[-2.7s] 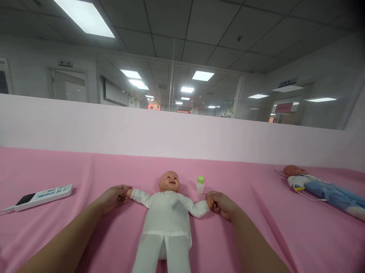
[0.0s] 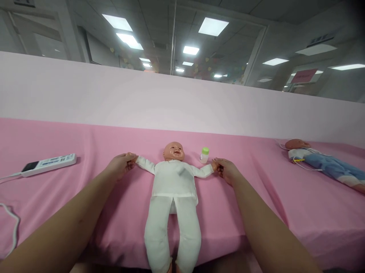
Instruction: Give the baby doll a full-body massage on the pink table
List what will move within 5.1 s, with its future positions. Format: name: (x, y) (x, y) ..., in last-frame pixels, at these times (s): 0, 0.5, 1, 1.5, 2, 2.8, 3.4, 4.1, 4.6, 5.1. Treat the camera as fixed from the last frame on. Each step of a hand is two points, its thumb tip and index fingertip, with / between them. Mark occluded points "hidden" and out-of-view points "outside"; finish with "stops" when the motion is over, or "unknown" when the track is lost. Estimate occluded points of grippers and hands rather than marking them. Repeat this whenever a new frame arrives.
left hand: (137, 157)/(134, 157) (140, 163)/(140, 155) (146, 159)/(145, 163) (162, 174)/(168, 165) (157, 165)/(158, 161) (163, 168)/(165, 161) (159, 164)/(158, 160) (160, 168)/(162, 160) (163, 174)/(168, 166) (147, 157)/(146, 159)
right hand: (214, 159)/(216, 164) (213, 162)/(211, 161) (209, 165)/(208, 161) (190, 181)/(184, 171) (195, 174)/(191, 166) (197, 166)/(196, 157) (200, 162)/(196, 157) (193, 172)/(191, 162) (189, 182)/(183, 176) (206, 164)/(207, 164)

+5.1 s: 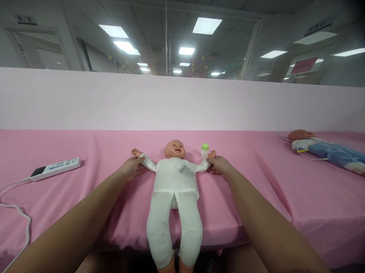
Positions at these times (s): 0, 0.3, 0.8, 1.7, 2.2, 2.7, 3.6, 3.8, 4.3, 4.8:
left hand: (147, 156)/(146, 158) (153, 161)/(152, 155) (161, 176)/(168, 169) (152, 159)/(149, 159) (165, 172)/(170, 165) (148, 156)/(146, 159) (162, 177)/(169, 167) (162, 169)/(163, 163) (147, 156)/(146, 157) (163, 175)/(169, 166)
right hand: (206, 159)/(207, 160) (199, 162)/(196, 151) (189, 186)/(183, 174) (203, 151)/(204, 147) (187, 180)/(183, 174) (207, 155)/(208, 154) (190, 185)/(185, 177) (191, 171)/(188, 165) (209, 157)/(215, 153) (188, 176)/(186, 170)

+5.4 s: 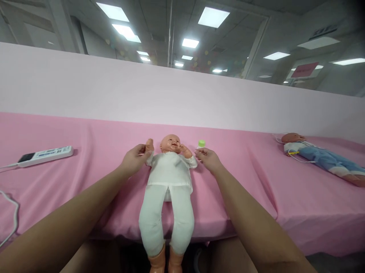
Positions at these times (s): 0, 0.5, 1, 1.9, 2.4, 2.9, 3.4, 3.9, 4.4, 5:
baby doll in white outfit: (169, 177) (169, 178) (170, 178) (168, 177) (169, 178) (171, 178) (176, 177) stops
left hand: (151, 152)/(149, 151) (135, 151)/(128, 145) (135, 151)/(132, 146) unknown
right hand: (195, 151)/(195, 153) (192, 158)/(191, 161) (199, 170)/(193, 159) (208, 162)/(212, 156) (202, 155)/(202, 155) (192, 154)/(192, 145) (179, 169)/(176, 165) (201, 152)/(202, 154) (199, 150)/(199, 147) (184, 162)/(180, 159)

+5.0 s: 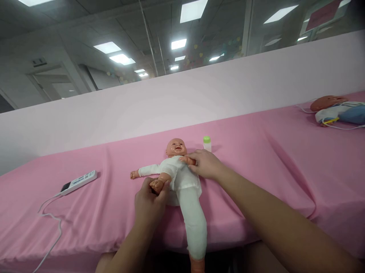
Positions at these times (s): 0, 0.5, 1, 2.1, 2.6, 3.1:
right hand: (189, 164)/(184, 161) (212, 148)/(214, 148) (195, 146)/(195, 137) (210, 145)/(210, 141) (198, 144)/(198, 139) (187, 163)/(181, 158)

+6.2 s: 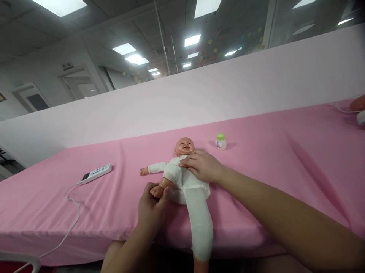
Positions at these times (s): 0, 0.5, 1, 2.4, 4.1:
right hand: (188, 167)/(180, 165) (213, 147)/(217, 142) (208, 147)/(211, 135) (202, 149)/(203, 140) unknown

